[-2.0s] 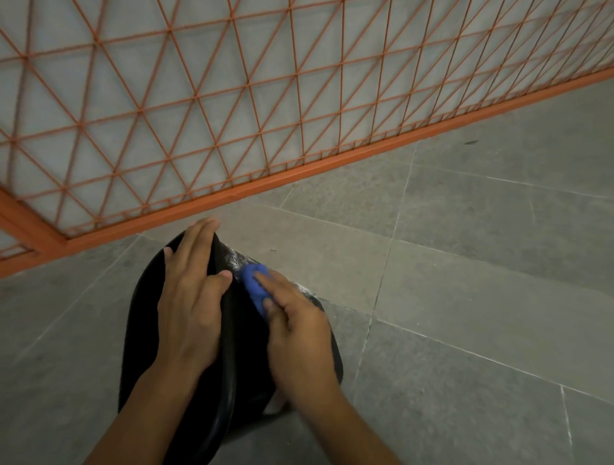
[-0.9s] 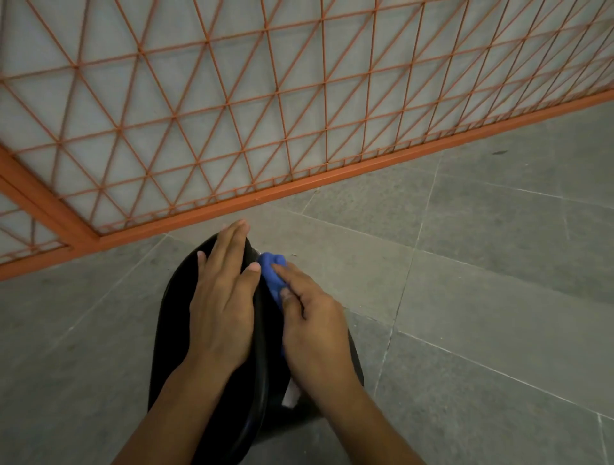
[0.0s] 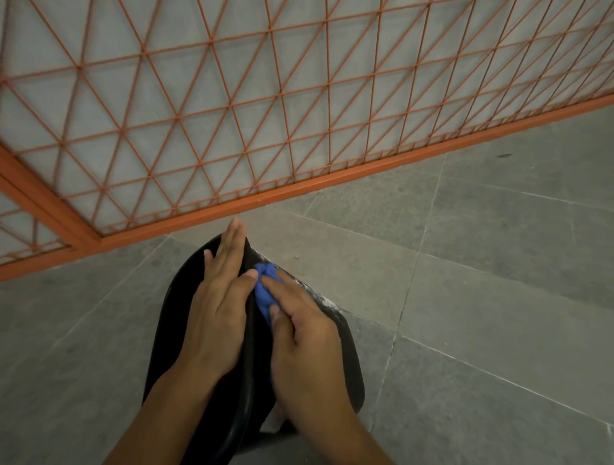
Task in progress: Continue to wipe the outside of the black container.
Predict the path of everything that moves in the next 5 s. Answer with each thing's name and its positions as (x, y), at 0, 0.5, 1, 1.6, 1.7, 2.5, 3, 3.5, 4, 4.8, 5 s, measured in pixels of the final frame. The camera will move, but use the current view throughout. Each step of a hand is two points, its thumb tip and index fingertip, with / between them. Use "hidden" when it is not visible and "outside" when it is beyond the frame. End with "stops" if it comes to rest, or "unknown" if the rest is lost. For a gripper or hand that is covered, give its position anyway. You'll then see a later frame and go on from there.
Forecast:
blue cloth: (267, 289) (275, 268) (288, 278) (273, 271) (289, 279) (313, 305) (293, 327) (313, 311) (291, 303) (323, 304) (323, 295)
left hand: (250, 271)/(243, 219) (253, 273)/(245, 218) (247, 275)/(240, 219) (240, 277)/(231, 222) (240, 277)/(233, 222) (240, 275)/(232, 219) (245, 276)/(242, 220) (245, 274)/(242, 218) (242, 279)/(238, 222) (235, 273)/(234, 219) (240, 274)/(236, 220)
right hand: (269, 301)/(257, 264) (289, 280)/(272, 253) (297, 284)/(281, 264) (281, 278)/(270, 258) (294, 286)/(283, 266) (319, 315)/(313, 293) (292, 335)/(286, 299) (318, 320)/(314, 293) (298, 312)/(289, 285) (334, 308)/(321, 291) (334, 296)/(321, 286)

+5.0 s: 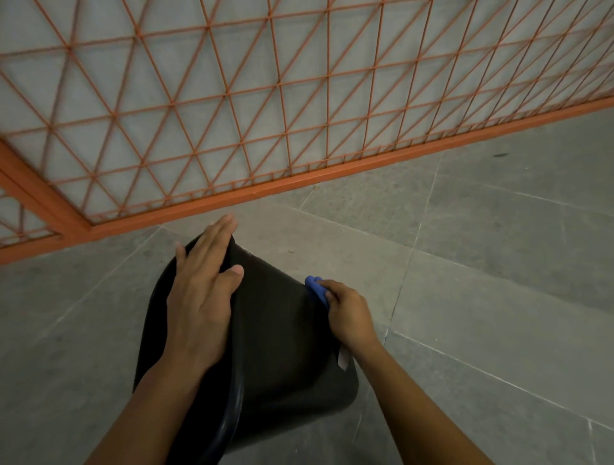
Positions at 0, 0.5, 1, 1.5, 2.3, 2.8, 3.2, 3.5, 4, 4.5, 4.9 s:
black plastic bin: (244, 346) (242, 344) (245, 342) (238, 338) (239, 340) (236, 340) (233, 338) (235, 342) (241, 352) (235, 355) (233, 352)
blue cloth: (317, 290) (325, 294) (355, 358) (300, 318) (300, 259) (308, 345) (245, 345) (254, 241) (275, 269) (259, 254) (283, 268)
left hand: (234, 267)/(231, 211) (229, 266)/(227, 210) (208, 256)/(200, 212) (221, 243)/(207, 209) (227, 253)/(212, 209) (221, 253)/(208, 211) (218, 252)/(209, 212) (229, 254)/(217, 211) (249, 283)/(243, 223) (236, 273)/(226, 217) (228, 269)/(223, 220)
right hand: (328, 290)/(315, 280) (335, 295)/(323, 285) (357, 328)/(341, 314) (292, 341)/(292, 310) (306, 273)/(299, 249) (283, 363)/(284, 346) (234, 360)/(217, 323) (254, 266)/(245, 225) (263, 295)/(253, 254) (276, 277)/(258, 246) (290, 289)/(279, 258)

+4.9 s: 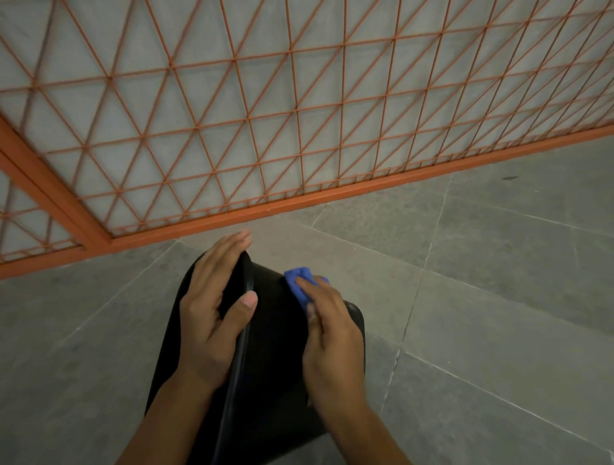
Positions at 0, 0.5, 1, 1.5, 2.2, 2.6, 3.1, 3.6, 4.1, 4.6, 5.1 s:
black plastic bin: (255, 364) (260, 358) (255, 357) (258, 358) (255, 356) (252, 352) (257, 349) (256, 347) (257, 345) (265, 343) (267, 343)
blue cloth: (301, 285) (294, 285) (292, 268) (294, 279) (301, 271) (341, 326) (342, 293) (304, 316) (323, 320) (323, 270) (375, 339)
left hand: (253, 284)/(248, 238) (261, 288)/(265, 228) (261, 274)/(253, 230) (269, 278)/(263, 233) (253, 272)/(249, 233) (255, 264)/(253, 228) (262, 259)/(259, 224) (268, 252)/(267, 220) (271, 253)/(269, 223) (278, 251)/(275, 218) (285, 249)/(283, 218)
right hand: (308, 305)/(297, 275) (289, 304)/(282, 267) (297, 285)/(287, 258) (295, 298)/(285, 267) (313, 279)/(298, 264) (331, 344)/(333, 312) (346, 303)/(342, 283) (299, 341)/(295, 306) (310, 339)/(307, 306) (331, 278)/(322, 260) (374, 343)/(372, 333)

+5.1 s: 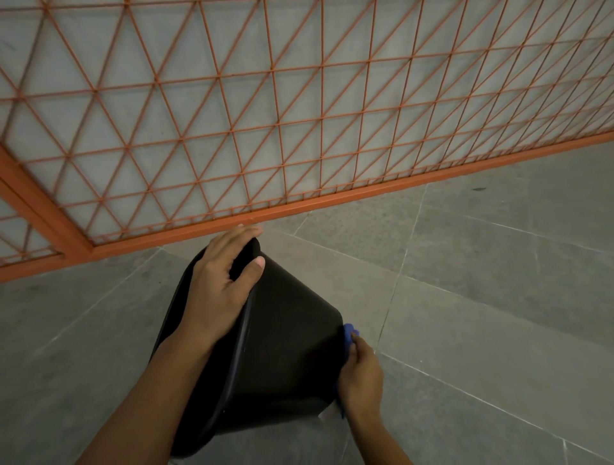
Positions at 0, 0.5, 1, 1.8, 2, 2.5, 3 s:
black plastic bin: (247, 345) (244, 342) (269, 336) (300, 383) (281, 382) stops
blue cloth: (350, 340) (270, 351) (364, 380) (454, 340) (482, 338) (482, 345) (427, 347)
left hand: (261, 255)/(260, 226) (260, 249)/(261, 223) (291, 250)/(293, 214) (434, 415)/(456, 357) (485, 408)/(469, 349) (451, 325)/(466, 327) (405, 335)/(407, 332)
right hand: (349, 344)/(348, 335) (258, 362)/(188, 377) (376, 373)/(372, 348) (441, 316)/(427, 304) (460, 310)/(453, 299) (473, 324)/(471, 281) (431, 319)/(427, 326)

